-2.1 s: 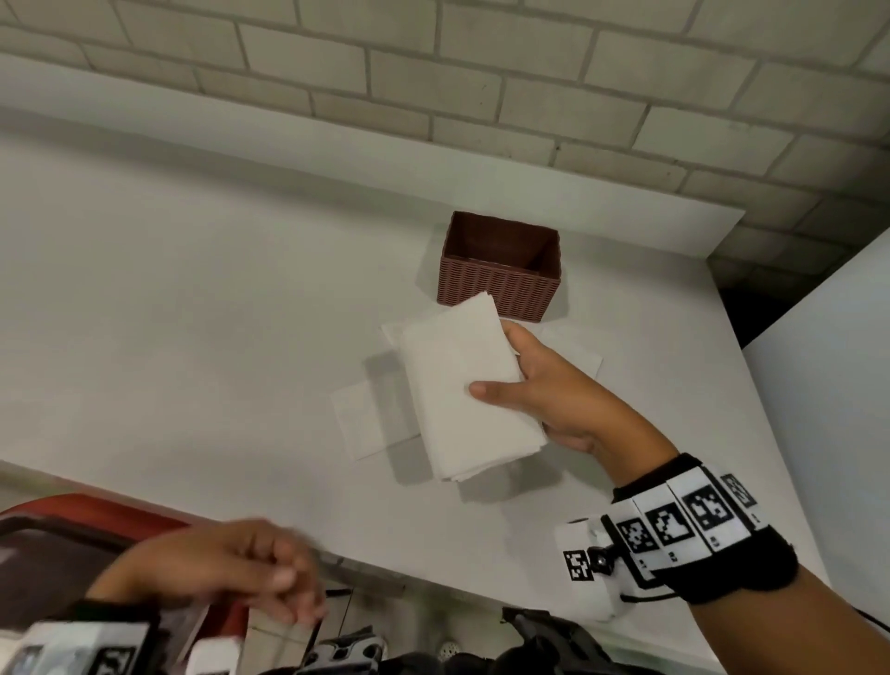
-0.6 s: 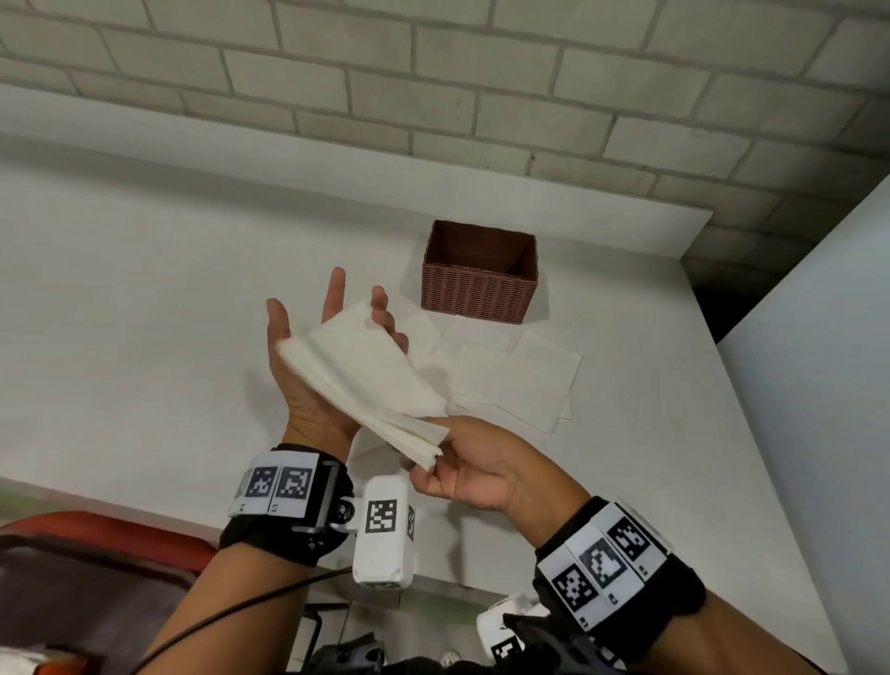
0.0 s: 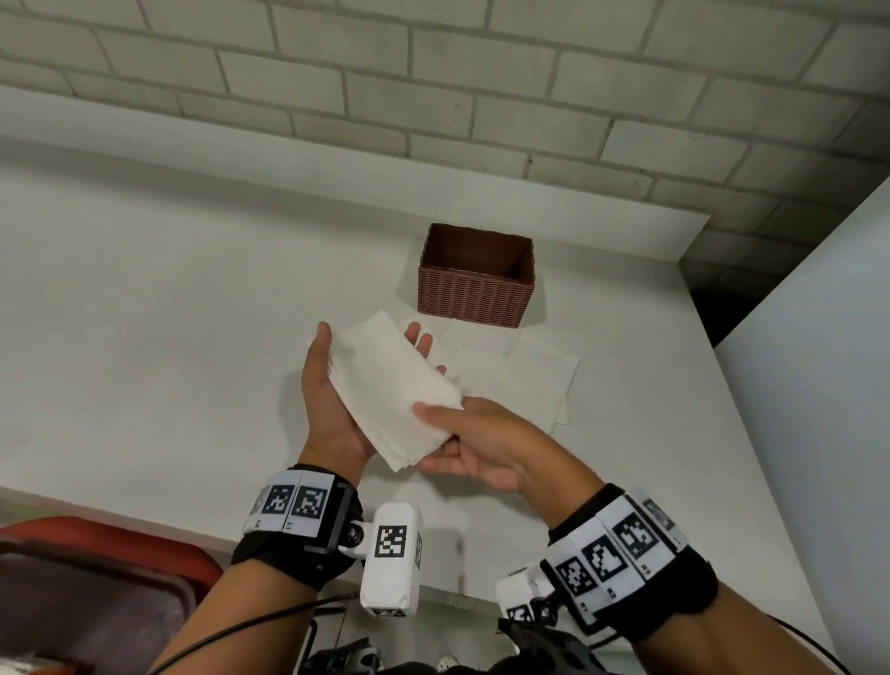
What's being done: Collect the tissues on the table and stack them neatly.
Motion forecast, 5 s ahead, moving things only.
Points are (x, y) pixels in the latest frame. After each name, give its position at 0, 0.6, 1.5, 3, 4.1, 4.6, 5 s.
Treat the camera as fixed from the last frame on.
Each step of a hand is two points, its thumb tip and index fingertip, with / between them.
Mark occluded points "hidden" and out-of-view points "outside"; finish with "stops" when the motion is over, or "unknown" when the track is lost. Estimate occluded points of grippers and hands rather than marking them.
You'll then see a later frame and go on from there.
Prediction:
stack of white tissues: (391, 387) (403, 393) (375, 370) (281, 370) (276, 388) (341, 385) (363, 394)
white tissue: (531, 379) (528, 385) (528, 348) (402, 392) (361, 429) (380, 298) (364, 384)
white tissue: (357, 435) (357, 435) (357, 435) (357, 435) (364, 449) (387, 303) hidden
left hand: (333, 321)/(400, 320) (349, 319)/(406, 333) (311, 308)/(365, 322) (189, 317)/(263, 314) (196, 329)/(263, 332) (291, 319)/(329, 318) (330, 320)/(363, 312)
right hand: (411, 405)/(408, 405) (543, 362)/(569, 375) (528, 341)/(523, 330) (398, 386)/(401, 380) (374, 411)/(354, 390) (383, 276)/(389, 269) (361, 343)/(378, 342)

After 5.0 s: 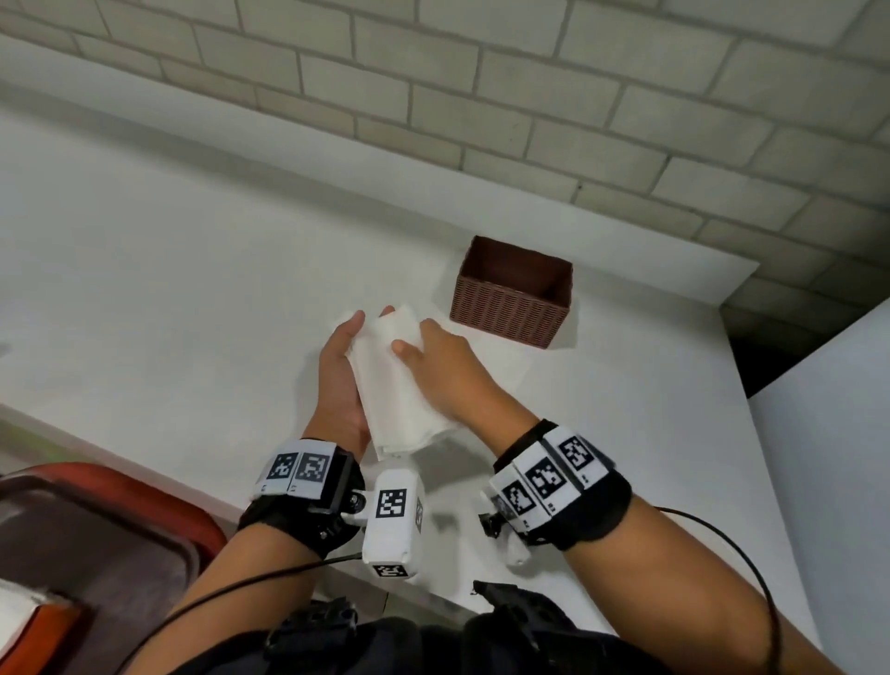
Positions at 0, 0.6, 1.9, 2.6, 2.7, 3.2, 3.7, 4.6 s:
stack of white tissues: (389, 390) (373, 385) (355, 382) (382, 374) (389, 374) (421, 377) (452, 365) (480, 395)
white tissue: (503, 366) (478, 386) (438, 365) (471, 334) (456, 300) (419, 367) hidden hidden
left hand: (369, 313)/(400, 311) (321, 325)/(379, 331) (302, 324)/(358, 332) (352, 348)/(361, 346) (363, 345)/(373, 341) (390, 313)/(427, 324) (419, 345)/(416, 329) (452, 410)/(429, 335)
right hand: (395, 340)/(409, 342) (482, 366)/(512, 375) (429, 333)/(451, 333) (475, 330)/(484, 313) (452, 294)/(468, 271) (408, 348)/(425, 337) (466, 389)/(467, 378) (496, 428)/(508, 389)

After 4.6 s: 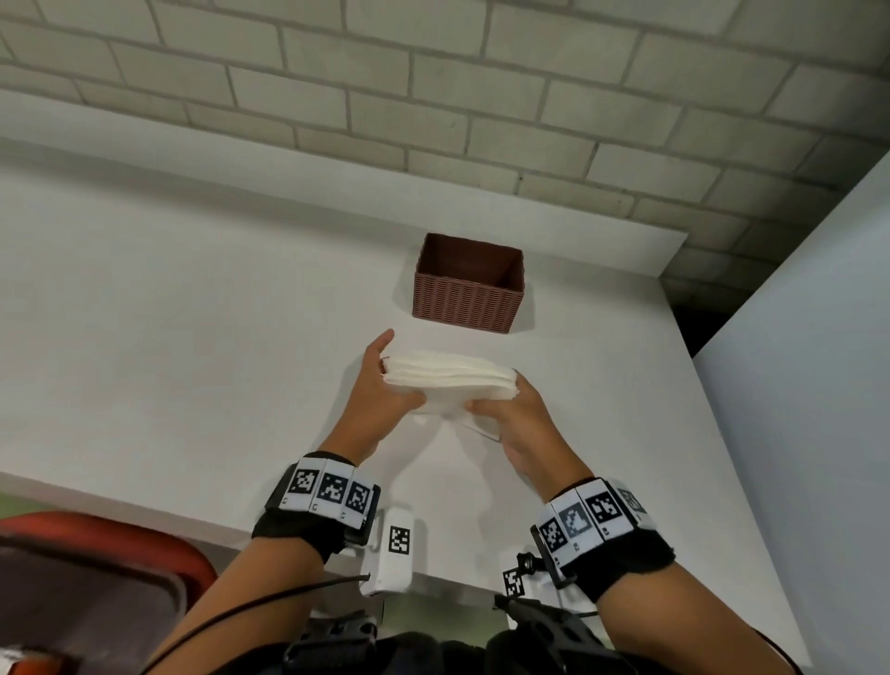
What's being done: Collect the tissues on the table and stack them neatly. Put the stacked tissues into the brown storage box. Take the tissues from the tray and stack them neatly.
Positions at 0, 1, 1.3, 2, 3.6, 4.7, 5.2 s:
stack of white tissues: (449, 381) (427, 333) (431, 330) (455, 341) hidden hidden hidden
left hand: (425, 399)/(394, 331) (394, 297)/(426, 293) (386, 288)/(418, 281) (405, 290)/(411, 290) unknown
right hand: (468, 411)/(475, 372) (439, 335)/(474, 303) (446, 325)/(499, 293) (468, 315)/(482, 307) unknown

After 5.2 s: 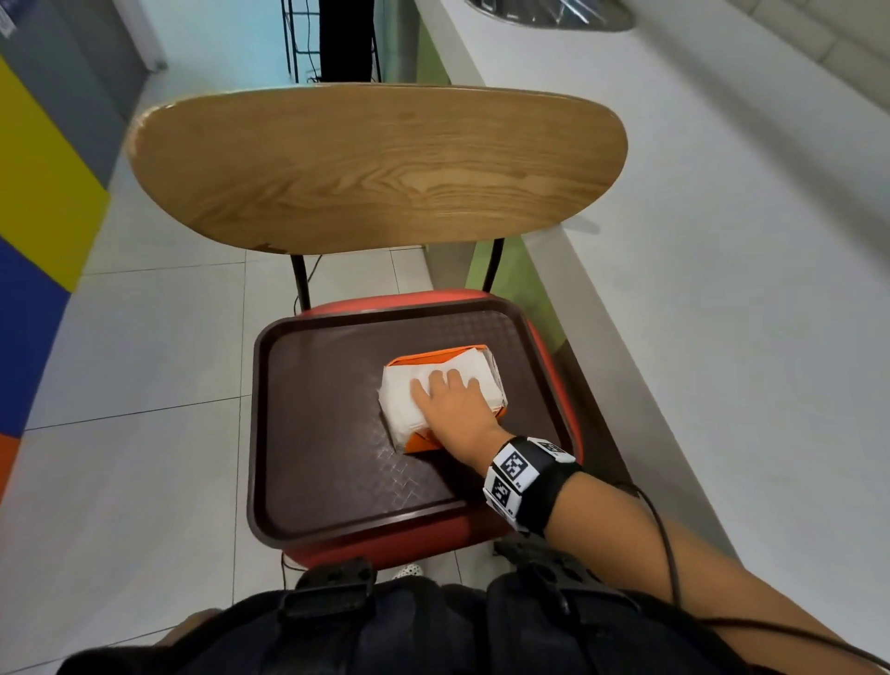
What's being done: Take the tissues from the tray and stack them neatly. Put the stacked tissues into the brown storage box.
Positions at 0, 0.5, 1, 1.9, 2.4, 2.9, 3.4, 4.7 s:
thick stack of white tissues: hidden hidden (442, 387) outside outside outside outside hidden

